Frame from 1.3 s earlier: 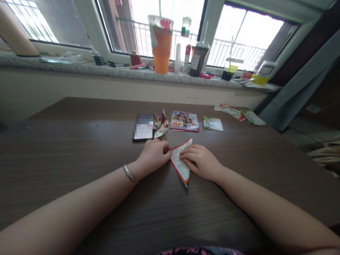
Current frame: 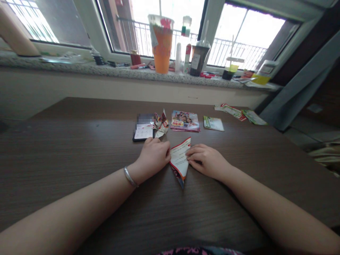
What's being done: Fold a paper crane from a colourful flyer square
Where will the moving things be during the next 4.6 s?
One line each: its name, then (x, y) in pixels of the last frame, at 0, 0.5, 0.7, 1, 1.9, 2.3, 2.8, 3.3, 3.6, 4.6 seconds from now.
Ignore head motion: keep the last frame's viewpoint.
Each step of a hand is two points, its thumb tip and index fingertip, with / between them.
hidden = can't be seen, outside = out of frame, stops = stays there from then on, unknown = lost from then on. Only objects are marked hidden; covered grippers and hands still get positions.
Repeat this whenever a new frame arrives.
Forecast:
folded colourful flyer square: (181, 159) (182, 159) (183, 161) (184, 161) (184, 159) (185, 159) (185, 159) (185, 160) (184, 159) (183, 149)
left hand: (169, 153)/(167, 153) (178, 158)/(183, 160) (183, 165)/(187, 163) (182, 168)/(188, 162) (179, 170)/(189, 166) (179, 170)/(189, 166) (179, 170)/(188, 167) (179, 171)/(189, 167) (179, 170)/(188, 167) (180, 166)/(188, 162)
right hand: (189, 162)/(187, 163) (189, 162)/(187, 163) (190, 162)/(187, 163) (190, 161)/(187, 162) (191, 157)/(189, 154) (192, 154)/(189, 148) (191, 151)/(191, 142) (193, 147)/(191, 138) (195, 146)/(191, 137) (192, 155)/(195, 154)

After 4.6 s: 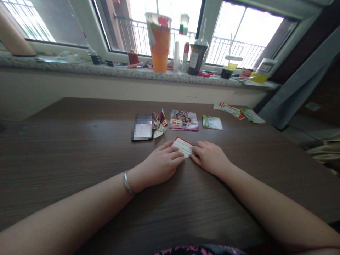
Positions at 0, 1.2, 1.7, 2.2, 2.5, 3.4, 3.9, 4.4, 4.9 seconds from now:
left hand: (179, 166)/(187, 162) (163, 161)/(168, 165) (156, 159)/(158, 164) (155, 157)/(153, 162) (174, 160)/(180, 156) (177, 170)/(188, 162) (177, 170)/(187, 164) (176, 170)/(187, 164) (175, 161)/(173, 162)
right hand: (191, 155)/(194, 153) (192, 159)/(189, 159) (194, 160)/(190, 160) (195, 159)/(192, 158) (193, 156)/(191, 153) (191, 151)/(191, 137) (200, 143)/(199, 131) (206, 140)/(204, 129) (202, 142)/(197, 139)

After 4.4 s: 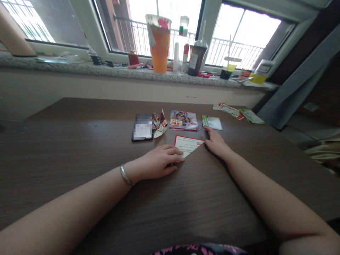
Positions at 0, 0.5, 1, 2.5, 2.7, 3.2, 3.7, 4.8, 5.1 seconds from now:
left hand: (176, 168)/(187, 162) (175, 159)/(173, 160) (173, 157)/(176, 140) (167, 149)/(177, 135) (168, 150)/(178, 133) (168, 149)/(179, 134) (169, 147)/(178, 135) (173, 147)/(182, 148) (177, 154)/(183, 151)
right hand: (206, 139)/(204, 128) (201, 141)/(196, 138) (192, 153)/(187, 142) (193, 149)/(187, 136) (194, 149)/(187, 134) (193, 150)/(185, 137) (196, 146)/(188, 140) (194, 155)/(189, 153) (194, 161)/(189, 158)

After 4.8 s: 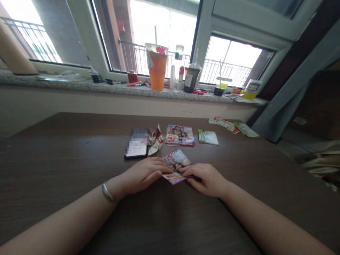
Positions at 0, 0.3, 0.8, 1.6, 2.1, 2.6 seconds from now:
folded colourful flyer square: (176, 167) (176, 173) (174, 174) (174, 167) stops
left hand: (165, 173)/(175, 173) (170, 181)/(177, 176) (170, 187)/(174, 176) (171, 198)/(173, 194) (170, 179)/(170, 183) (167, 177)/(167, 180)
right hand: (188, 181)/(183, 178) (188, 189)/(183, 185) (187, 188)/(185, 186) (186, 183)/(183, 186) (185, 183)/(182, 184) (185, 179)/(179, 178)

